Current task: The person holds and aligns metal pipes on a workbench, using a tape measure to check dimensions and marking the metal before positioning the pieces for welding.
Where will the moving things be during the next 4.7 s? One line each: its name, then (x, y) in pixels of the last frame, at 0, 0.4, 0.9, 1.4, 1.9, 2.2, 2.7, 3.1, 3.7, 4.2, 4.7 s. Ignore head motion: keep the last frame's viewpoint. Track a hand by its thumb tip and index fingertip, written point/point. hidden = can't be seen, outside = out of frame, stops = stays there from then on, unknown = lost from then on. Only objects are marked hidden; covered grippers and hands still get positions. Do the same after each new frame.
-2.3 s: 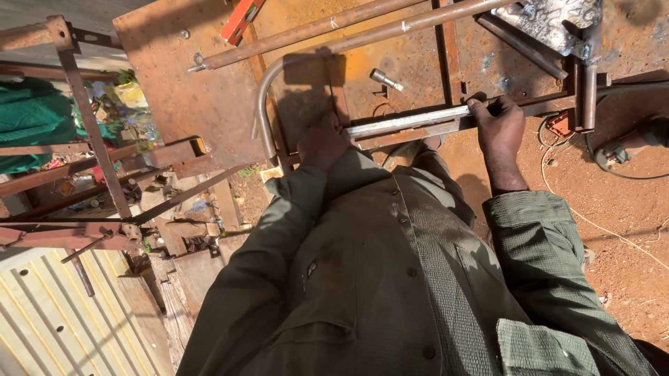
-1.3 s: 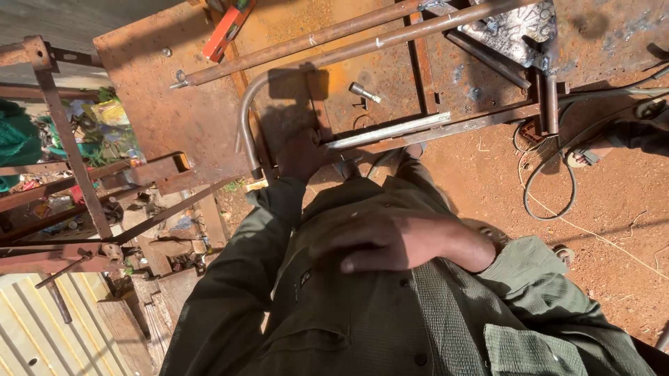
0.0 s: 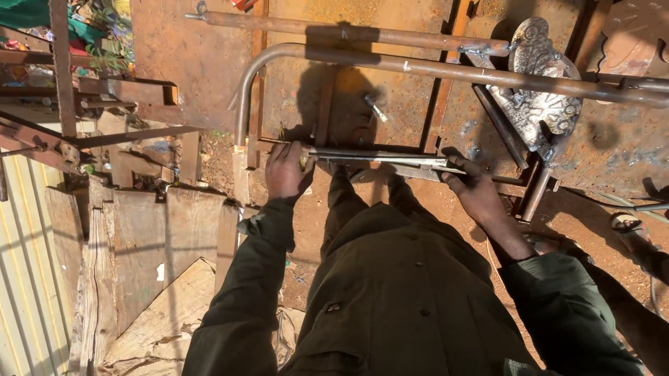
short straight metal pipe: (376, 157) (391, 182) (382, 172) (378, 155) (381, 159) (371, 159) (376, 151) (381, 153) (403, 143) (418, 136) (419, 128)
yellow tape measure: (304, 160) (309, 179) (313, 170) (318, 144) (323, 143) (314, 144) (318, 138) (325, 142) (339, 140) (353, 131) (349, 123)
welded pipe frame with ornate plate: (431, 69) (431, 69) (431, 69) (431, 69) (431, 69) (431, 69) (439, 65) (449, 62) (504, 40) (509, 38) (488, 32)
left hand: (313, 156)/(302, 145) (322, 177)/(312, 170) (328, 171)/(318, 162) (332, 152)/(325, 145) (333, 152)/(331, 149) (327, 157)/(320, 147) (327, 150)/(326, 145) (338, 153)/(333, 149) (353, 146)/(343, 136) (361, 137)/(355, 129) (360, 126)/(353, 120)
right hand: (446, 177)/(453, 163) (464, 200)/(466, 191) (459, 185)/(463, 176) (588, 194)/(588, 190) outside (558, 204)/(551, 209) (536, 218)/(551, 224) (548, 225)/(562, 236) (637, 207)/(647, 226) (663, 197)/(667, 210) (585, 199)/(584, 214)

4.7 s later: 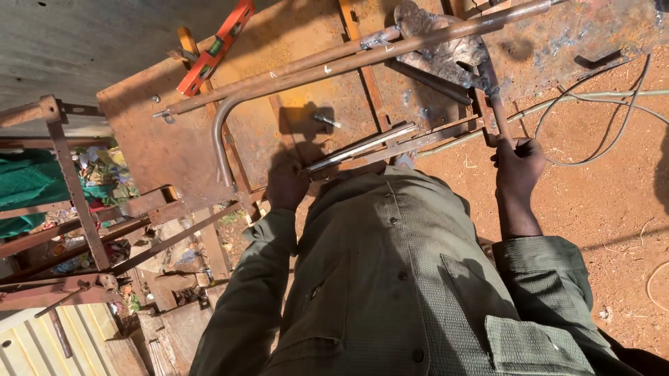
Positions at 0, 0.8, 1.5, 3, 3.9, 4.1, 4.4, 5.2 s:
short straight metal pipe: (353, 149) (353, 127) stops
yellow tape measure: (296, 172) (290, 119) (288, 63) (284, 50) (332, 169) (321, 182) (322, 186) (285, 149)
welded pipe frame with ornate plate: (355, 62) (344, 60) (352, 78) (348, 69) (344, 52) stops
left hand: (306, 170)/(298, 168) (293, 109)/(292, 106) (305, 89)/(302, 68) (313, 76)/(309, 58) (343, 167)/(335, 150) (337, 187)/(325, 165) (336, 187)/(331, 169) (296, 144)/(290, 142)
right hand: (500, 137)/(507, 148) (496, 71)/(497, 74) (519, 51)/(517, 51) outside (353, 162)/(350, 162) (343, 177)/(344, 175) (350, 183)/(349, 177) (411, 103)/(419, 106)

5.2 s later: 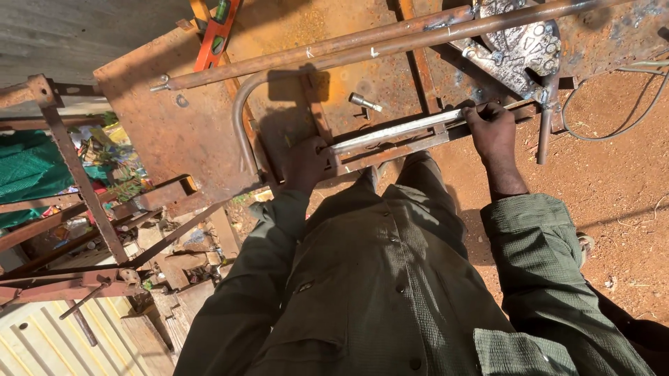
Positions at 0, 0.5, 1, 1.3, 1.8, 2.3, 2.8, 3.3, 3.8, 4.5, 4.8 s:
small white chalk piece: hidden hidden (422, 144) (401, 143) (397, 140) (400, 142) (402, 139) (399, 136) (399, 138) (397, 136) (399, 143)
right hand: (466, 109)/(474, 111) (469, 110)/(471, 111) (422, 151)/(426, 134) (399, 148)/(407, 136) (398, 143)/(406, 136) (401, 142)/(412, 136) (402, 142)/(408, 139) (401, 139)/(407, 135) (401, 145)/(406, 140) (399, 139)/(404, 135) (403, 147)/(409, 143)

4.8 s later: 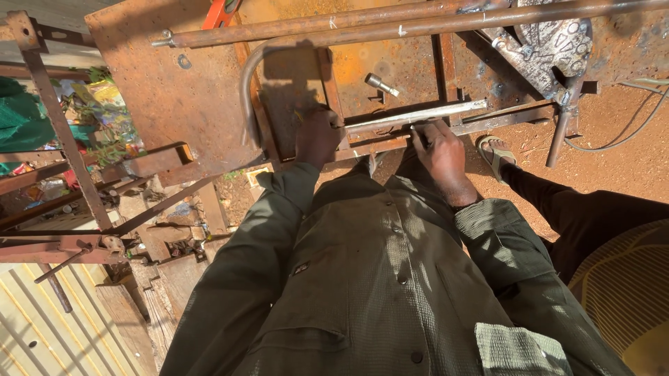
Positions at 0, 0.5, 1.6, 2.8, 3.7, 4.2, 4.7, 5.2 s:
short straight metal pipe: (414, 117) (404, 108) (400, 115) (405, 110) (405, 114) stops
yellow tape measure: (332, 127) (339, 133) (287, 128) stops
small white chalk piece: (412, 127) (438, 130) (410, 112) (410, 115) (412, 106) (407, 109) stops
left hand: (346, 129)/(338, 125) (361, 123)/(353, 113) (365, 130)/(370, 113) (361, 121)/(370, 110) (363, 126)/(371, 113) stops
right hand: (416, 133)/(421, 129) (441, 135)/(446, 132) (412, 116)/(412, 104) (408, 119)/(414, 113) (408, 115)/(412, 106) stops

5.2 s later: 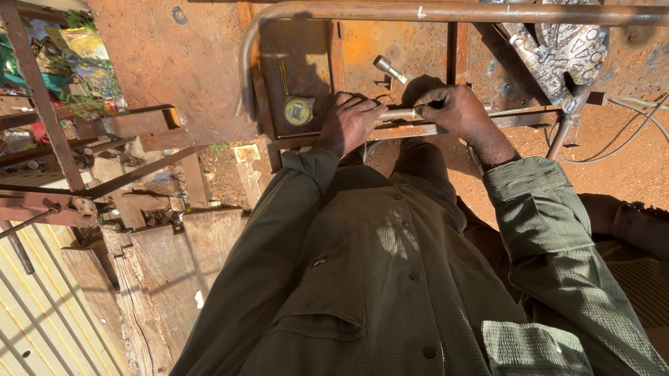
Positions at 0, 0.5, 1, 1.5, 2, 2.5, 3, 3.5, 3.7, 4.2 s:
short straight metal pipe: (416, 113) (418, 113) (415, 117) (415, 118) (416, 120) (413, 117) (413, 116) (413, 115) (412, 112) (424, 98)
small white chalk piece: (417, 109) (419, 109) (416, 112) (417, 112) (426, 118) (423, 116) (417, 111) (422, 107) (422, 118) (440, 153)
right hand: (419, 111)/(425, 103) (421, 112)/(427, 104) (420, 114)/(423, 106) (418, 114)/(423, 108) (424, 119)/(423, 116) (419, 122)/(420, 115) (418, 113)/(420, 111) (418, 113)/(423, 106) (420, 122)/(420, 115) (446, 154)/(440, 154)

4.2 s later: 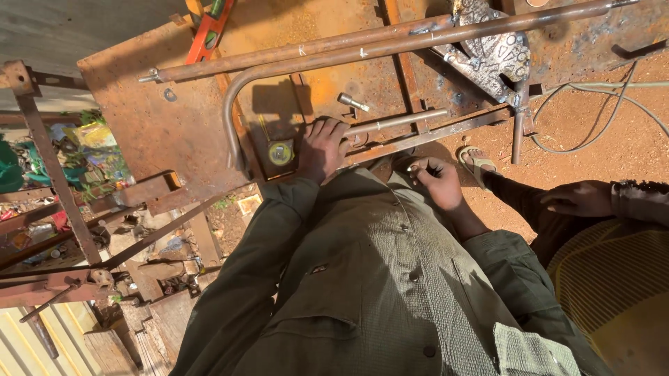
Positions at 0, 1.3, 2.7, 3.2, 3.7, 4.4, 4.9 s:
short straight metal pipe: (385, 123) (380, 124) (448, 102) (572, 116) (516, 147) (460, 150) (445, 141)
left hand: (347, 146)/(346, 126) (342, 142)/(340, 126) (411, 145)/(409, 141) (497, 155)/(520, 143) (243, 100)/(221, 83) (222, 119)/(217, 108) (214, 139)/(215, 131)
right hand: (417, 169)/(413, 169) (342, 310)/(337, 297) outside (529, 130)/(509, 133) (491, 158)/(481, 161) (450, 161)/(438, 170) (417, 174)/(418, 175)

